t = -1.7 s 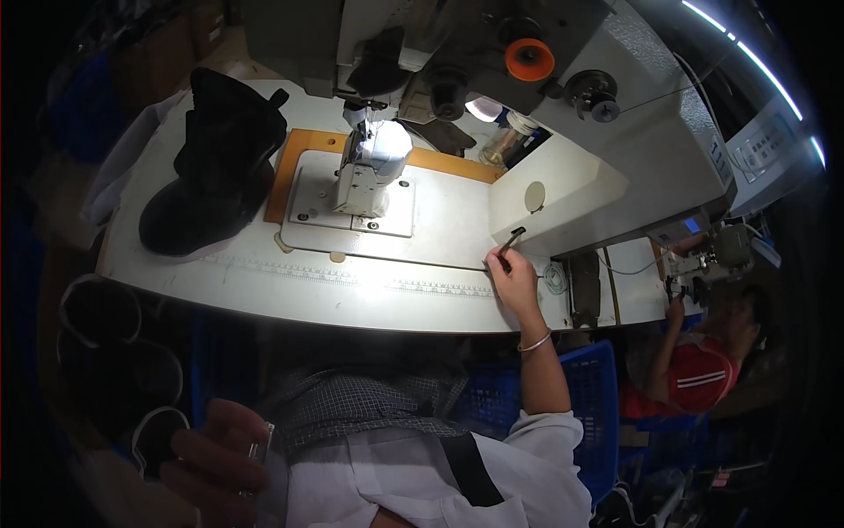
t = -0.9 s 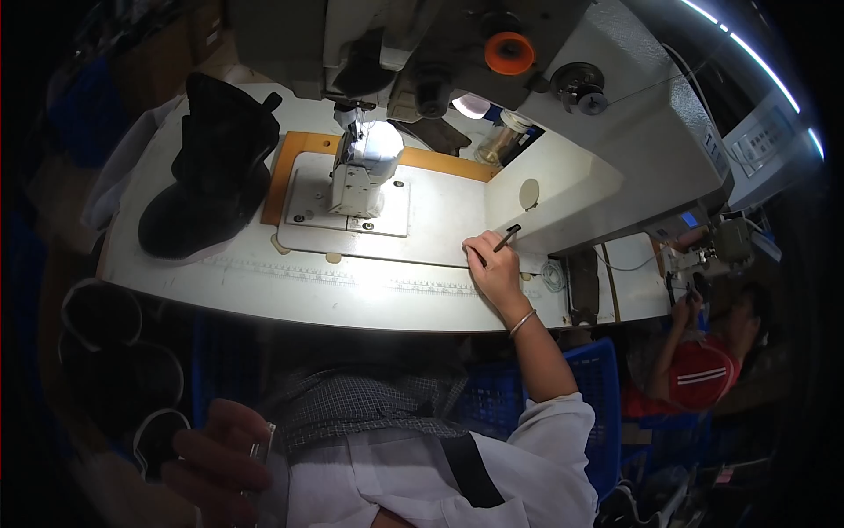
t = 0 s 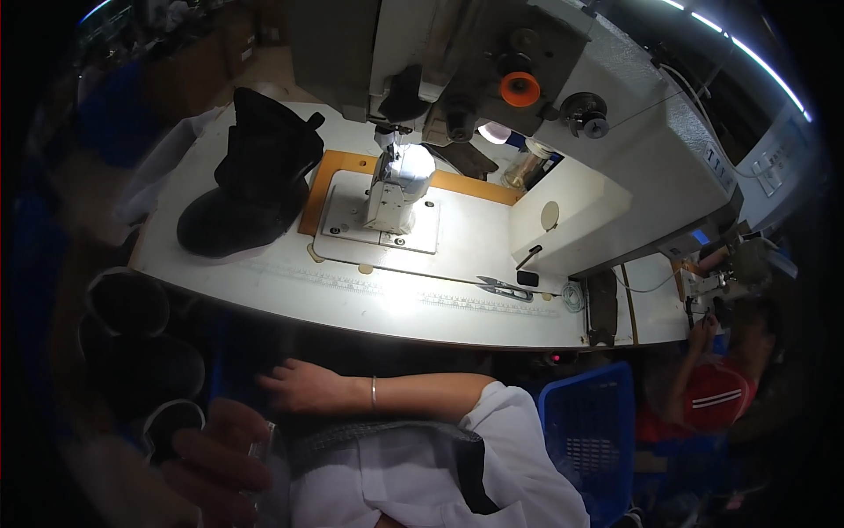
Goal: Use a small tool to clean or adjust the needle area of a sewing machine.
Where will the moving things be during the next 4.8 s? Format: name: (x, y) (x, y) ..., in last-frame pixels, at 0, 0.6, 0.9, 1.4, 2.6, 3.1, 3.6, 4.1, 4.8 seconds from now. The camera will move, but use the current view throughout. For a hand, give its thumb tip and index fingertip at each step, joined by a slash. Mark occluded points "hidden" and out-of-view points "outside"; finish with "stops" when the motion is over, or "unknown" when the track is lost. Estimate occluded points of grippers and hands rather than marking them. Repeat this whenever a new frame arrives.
smartphone in a clear case: (269, 469) (259, 456) (264, 456) (278, 452) (276, 461) stops
left hand: (209, 411)/(195, 395) (205, 386)/(189, 382) (246, 463)/(215, 446) (246, 493)/(230, 471) (246, 461)/(213, 449) (268, 426)/(239, 430) (230, 399)/(221, 402) (225, 396)/(214, 387) (228, 406)/(207, 386)
right hand: (292, 403)/(282, 393) (471, 305)/(475, 297) (510, 298)/(516, 292) (508, 303)/(514, 296) unknown

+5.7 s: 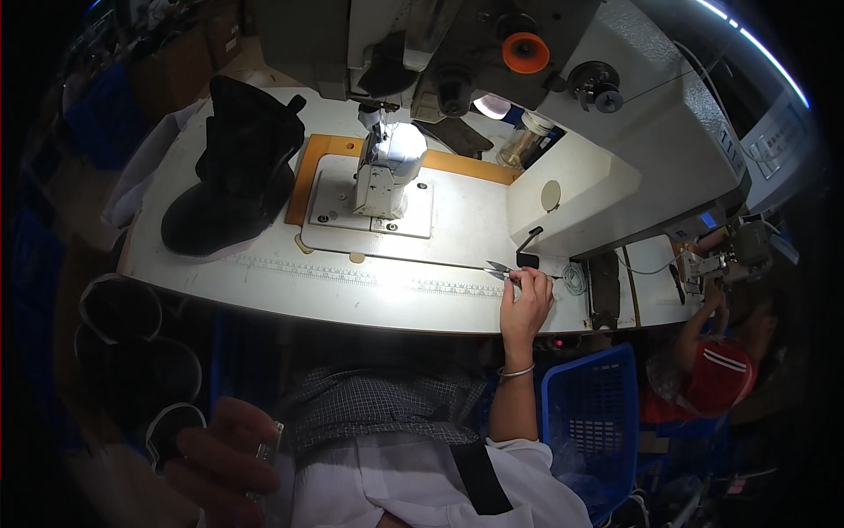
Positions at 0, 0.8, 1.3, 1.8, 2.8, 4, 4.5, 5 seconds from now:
smartphone in a clear case: (273, 471) (277, 471) (279, 471) (280, 472) (261, 497) outside (174, 517) (240, 451)
metal thread snips: (512, 275) (512, 275) (512, 275) (511, 276) (506, 272) (517, 271) (526, 275) (534, 289)
left hand: (220, 431)/(199, 398) (231, 420)/(217, 407) (272, 465)/(222, 466) (278, 482)/(224, 471) outside unknown

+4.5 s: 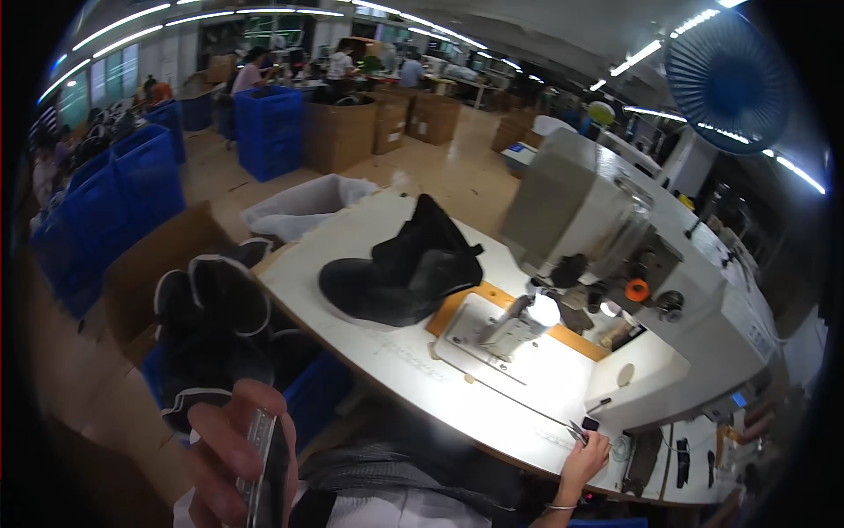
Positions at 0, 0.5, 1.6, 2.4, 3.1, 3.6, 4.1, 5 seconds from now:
smartphone in a clear case: (266, 469) (367, 455) (415, 440) (415, 446) (409, 445) stops
left hand: outside (301, 524)/outside (378, 468)/(380, 459) (352, 499)/(361, 490) (347, 510)/(359, 504) (347, 513)/(353, 506) stops
right hand: (577, 446)/(587, 436) (561, 438)/(571, 429) (552, 433)/(562, 427) stops

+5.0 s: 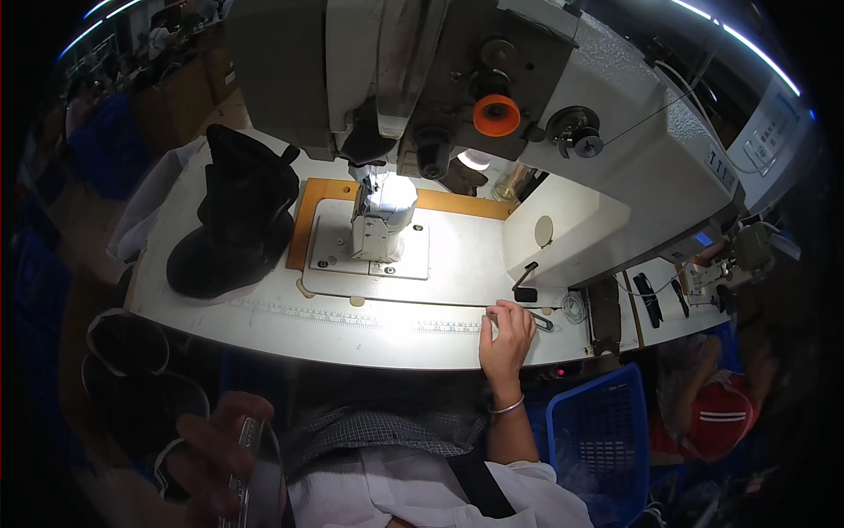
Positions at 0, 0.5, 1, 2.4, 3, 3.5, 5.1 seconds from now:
left hand: outside (243, 449)/(222, 438) (308, 442)/(295, 409) outside/(221, 516) outside/(224, 513) outside/(229, 523) outside/(227, 523)

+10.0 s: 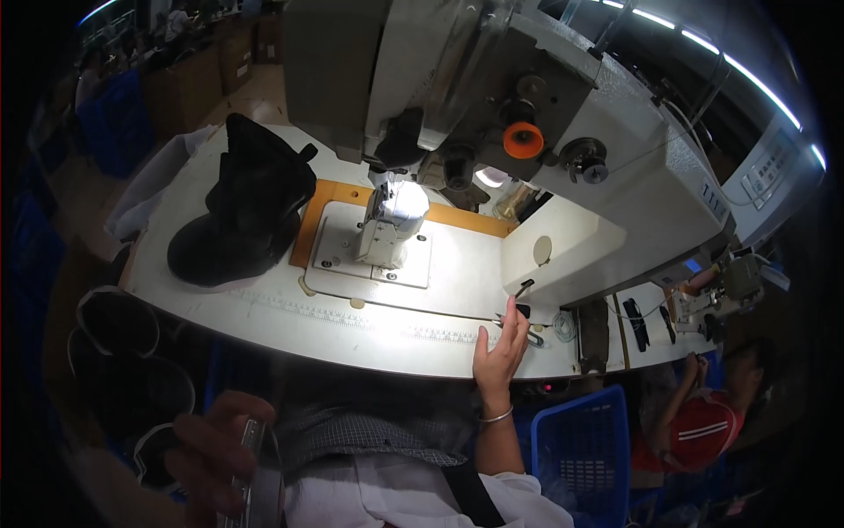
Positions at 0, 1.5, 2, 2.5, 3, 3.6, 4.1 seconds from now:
smartphone in a clear case: (259, 473) (260, 476) (261, 471) (265, 473) (279, 471) stops
left hand: outside/(223, 507) outside/(225, 506) outside/(223, 500) outside/(229, 504) (245, 510)/(244, 492) (249, 517)/(241, 492) (232, 515)/(237, 488)

